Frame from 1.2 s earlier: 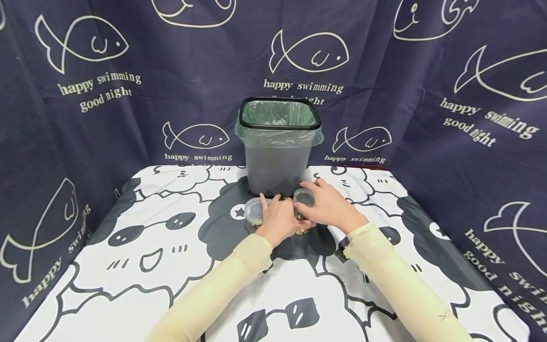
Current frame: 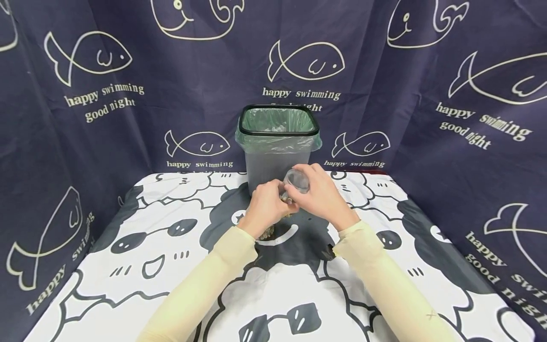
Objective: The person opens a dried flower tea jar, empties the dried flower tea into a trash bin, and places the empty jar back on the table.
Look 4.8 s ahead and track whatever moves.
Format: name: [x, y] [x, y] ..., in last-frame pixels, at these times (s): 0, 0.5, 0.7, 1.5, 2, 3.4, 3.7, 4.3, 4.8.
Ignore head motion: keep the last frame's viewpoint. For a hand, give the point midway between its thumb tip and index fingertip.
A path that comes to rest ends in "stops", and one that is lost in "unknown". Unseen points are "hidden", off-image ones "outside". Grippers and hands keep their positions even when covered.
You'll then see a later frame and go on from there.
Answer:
tall clear jar of dried flower tea: [290, 193] [280, 181] [277, 174] [272, 176] [269, 179] stops
clear screw-on jar lid: [297, 181] [291, 169] [291, 163] [287, 167] [283, 174] stops
left hand: [295, 200] [289, 187] [285, 181] [280, 178] [281, 184] [278, 185] stops
right hand: [296, 178] [290, 166] [290, 159] [287, 159] [285, 164] [285, 167] stops

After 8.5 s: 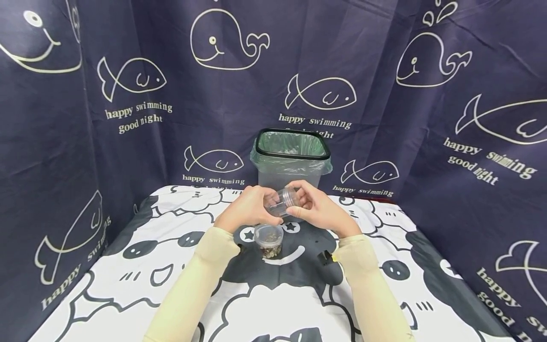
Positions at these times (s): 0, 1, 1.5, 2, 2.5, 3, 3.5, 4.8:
right hand: [292, 199] [292, 204] [292, 204] [294, 207] [293, 195] [295, 188] [294, 192] [291, 195]

